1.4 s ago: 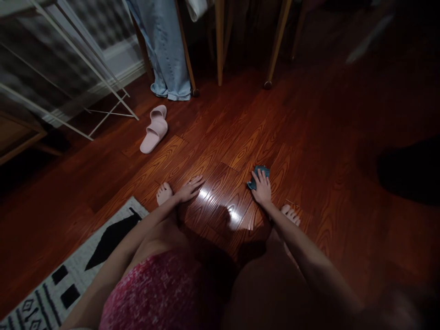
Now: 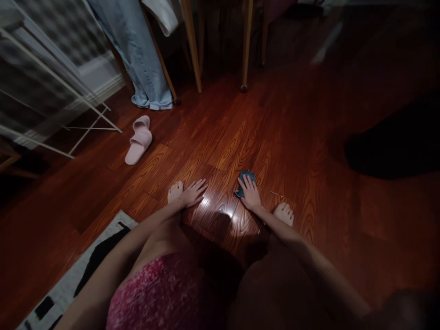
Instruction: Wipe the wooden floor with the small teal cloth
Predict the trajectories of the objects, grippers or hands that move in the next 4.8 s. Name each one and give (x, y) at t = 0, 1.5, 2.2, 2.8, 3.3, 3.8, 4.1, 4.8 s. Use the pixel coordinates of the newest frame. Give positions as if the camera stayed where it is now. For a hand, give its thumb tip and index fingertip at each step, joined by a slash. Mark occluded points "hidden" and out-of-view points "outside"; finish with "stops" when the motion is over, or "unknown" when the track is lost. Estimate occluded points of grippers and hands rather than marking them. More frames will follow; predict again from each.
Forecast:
small teal cloth: (246, 182) (254, 193) (241, 193) (289, 182) (236, 198) (283, 185) (237, 199) (255, 193)
left hand: (204, 197)/(209, 185) (216, 190)/(222, 181) stops
right hand: (241, 196)/(238, 179) (249, 207)/(245, 188) (237, 209)/(233, 188) (279, 191)/(284, 176) (238, 215)/(228, 196) (271, 192)/(280, 178) (238, 215)/(230, 196) (247, 208)/(247, 187)

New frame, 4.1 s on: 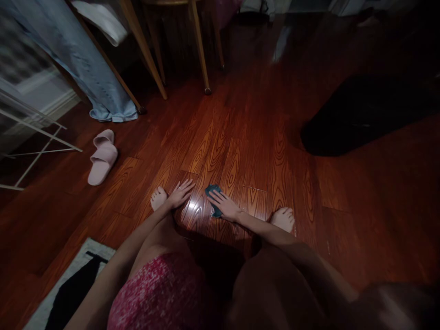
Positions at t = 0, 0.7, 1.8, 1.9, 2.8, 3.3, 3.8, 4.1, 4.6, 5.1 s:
small teal cloth: (214, 199) (231, 189) (215, 201) (225, 189) (240, 183) (214, 203) (253, 177) (216, 200) (241, 182) (211, 210)
right hand: (218, 215)/(207, 197) (225, 205)/(222, 186) (219, 215)/(206, 201) (226, 202)/(218, 185) (235, 196)/(233, 179) (223, 221)/(207, 207) (244, 187)/(250, 171) (222, 217)/(208, 200) (235, 195)/(235, 177) (223, 225)/(204, 215)

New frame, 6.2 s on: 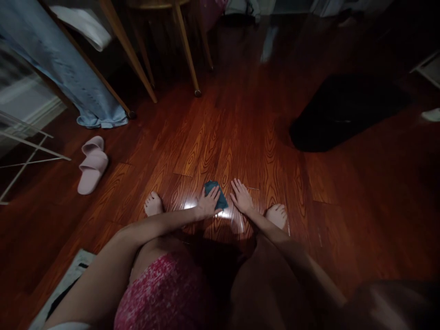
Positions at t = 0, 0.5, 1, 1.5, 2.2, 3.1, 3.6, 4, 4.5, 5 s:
small teal cloth: (215, 193) (210, 182) (207, 185) (190, 178) (188, 177) (176, 178) (213, 188) (194, 179) (215, 195) (194, 183)
left hand: (222, 208)/(221, 192) (207, 193)/(214, 182) (209, 208)/(214, 190) (191, 186)/(194, 176) (190, 187)/(195, 177) (181, 185)/(188, 175) (207, 201)/(219, 197) (190, 187)/(199, 179) (207, 202)/(221, 200) (190, 194)/(201, 184)

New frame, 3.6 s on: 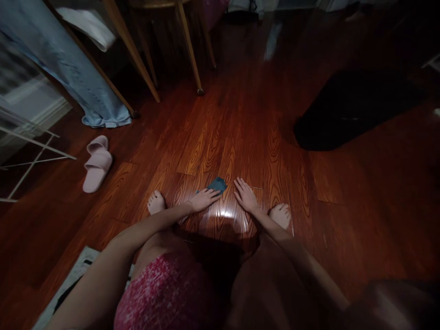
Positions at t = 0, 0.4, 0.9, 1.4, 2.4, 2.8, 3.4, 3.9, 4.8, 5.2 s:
small teal cloth: (215, 187) (196, 178) (217, 194) (196, 182) (221, 213) (176, 176) (212, 184) (210, 187) (215, 197) (186, 175)
left hand: (210, 200)/(221, 196) (193, 186)/(202, 178) (210, 201)/(224, 199) (193, 193)/(203, 183) (209, 216)/(220, 228) (176, 186)/(182, 173) (201, 193)/(216, 190) (199, 198)/(213, 192) (203, 206)/(218, 206) (181, 190)/(192, 178)

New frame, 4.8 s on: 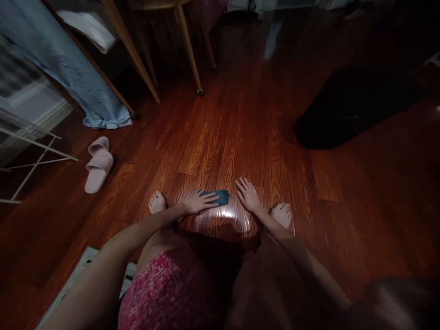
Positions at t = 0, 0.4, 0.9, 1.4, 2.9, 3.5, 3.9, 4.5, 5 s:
small teal cloth: (217, 197) (188, 175) (218, 196) (208, 184) (224, 189) (233, 182) (233, 183) (236, 177) (229, 180)
left hand: (204, 205)/(219, 206) (183, 190)/(193, 178) (203, 202)/(219, 205) (197, 199)/(212, 193) (204, 197)/(208, 186) unknown
right hand: (238, 191)/(235, 181) (237, 191)/(235, 181) (238, 191)/(235, 180) (237, 191)/(235, 181) (222, 202)/(220, 187) (231, 198)/(229, 180) (232, 200)/(224, 189) (228, 188)/(228, 175) (227, 192)/(222, 180)

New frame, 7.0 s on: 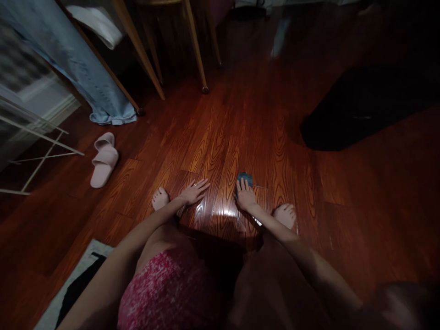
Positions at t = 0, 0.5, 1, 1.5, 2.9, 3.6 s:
small teal cloth: (245, 182) (245, 179) (244, 180) (239, 191) (244, 175) (251, 177)
right hand: (236, 196)/(236, 182) (236, 191)/(238, 178) (235, 193)/(236, 179) (232, 207)/(230, 192) (237, 183)/(237, 172) (241, 185)/(245, 174)

